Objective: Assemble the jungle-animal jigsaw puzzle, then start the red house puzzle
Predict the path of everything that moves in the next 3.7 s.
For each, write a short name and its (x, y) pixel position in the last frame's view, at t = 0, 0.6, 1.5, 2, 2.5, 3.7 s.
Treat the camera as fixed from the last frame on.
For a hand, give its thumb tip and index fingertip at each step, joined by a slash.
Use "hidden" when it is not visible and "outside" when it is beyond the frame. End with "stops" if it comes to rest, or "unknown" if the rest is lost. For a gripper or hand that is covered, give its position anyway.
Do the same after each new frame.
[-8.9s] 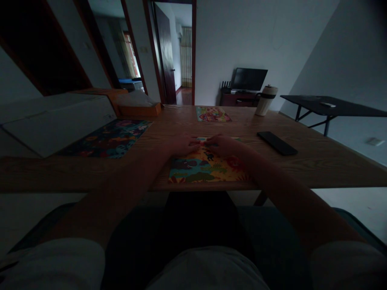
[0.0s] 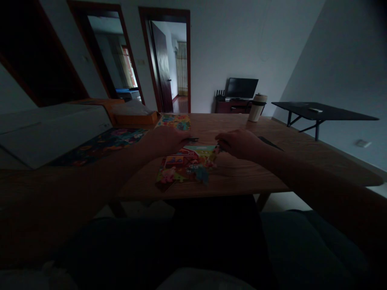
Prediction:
left hand: (188, 142)/(191, 141) (195, 138)/(190, 137) (199, 146)/(199, 146) (192, 160)/(192, 158) (181, 193)/(191, 177) (165, 158)/(169, 154)
right hand: (219, 142)/(217, 142) (225, 137)/(220, 134) (215, 167)/(206, 158) (220, 148)/(214, 146) (225, 145)/(220, 141) (229, 173)/(222, 160)

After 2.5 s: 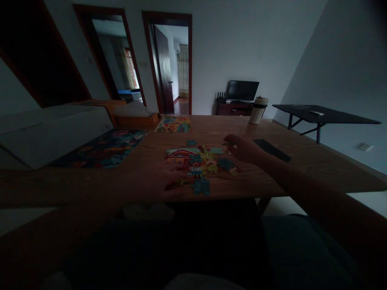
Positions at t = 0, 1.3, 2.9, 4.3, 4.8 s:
red house jigsaw puzzle: (192, 166) (188, 168) (187, 167) (188, 172) (186, 175)
left hand: (181, 195)/(192, 178) (166, 159)/(169, 155) (195, 165)/(195, 156) unknown
right hand: (227, 147)/(221, 143) (230, 175)/(223, 162) unknown

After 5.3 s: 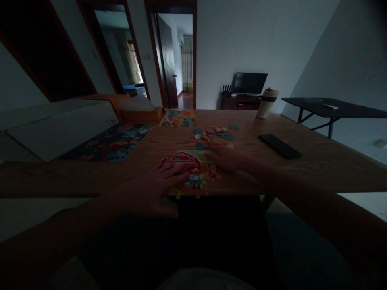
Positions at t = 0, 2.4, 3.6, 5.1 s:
red house jigsaw puzzle: (190, 171) (197, 164) (202, 159) (206, 144)
left hand: (178, 206)/(193, 174) (205, 163)/(207, 154) (196, 167)/(205, 167) (202, 131)/(200, 131)
right hand: (204, 154)/(200, 151) (210, 165)/(204, 149) (212, 174)/(206, 165) (211, 131)/(217, 128)

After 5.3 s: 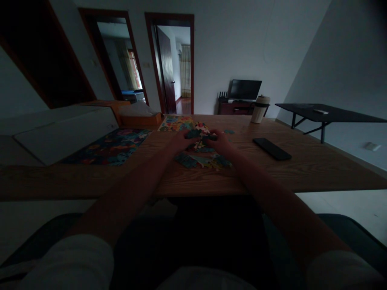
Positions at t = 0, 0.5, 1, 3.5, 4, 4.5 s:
left hand: (201, 139)/(197, 137) (196, 146)/(198, 138) (199, 145)/(198, 138) unknown
right hand: (202, 140)/(207, 136) (203, 141)/(205, 137) (202, 143)/(203, 141) (223, 130)/(225, 133) (207, 138)/(211, 142) (217, 170)/(213, 153)

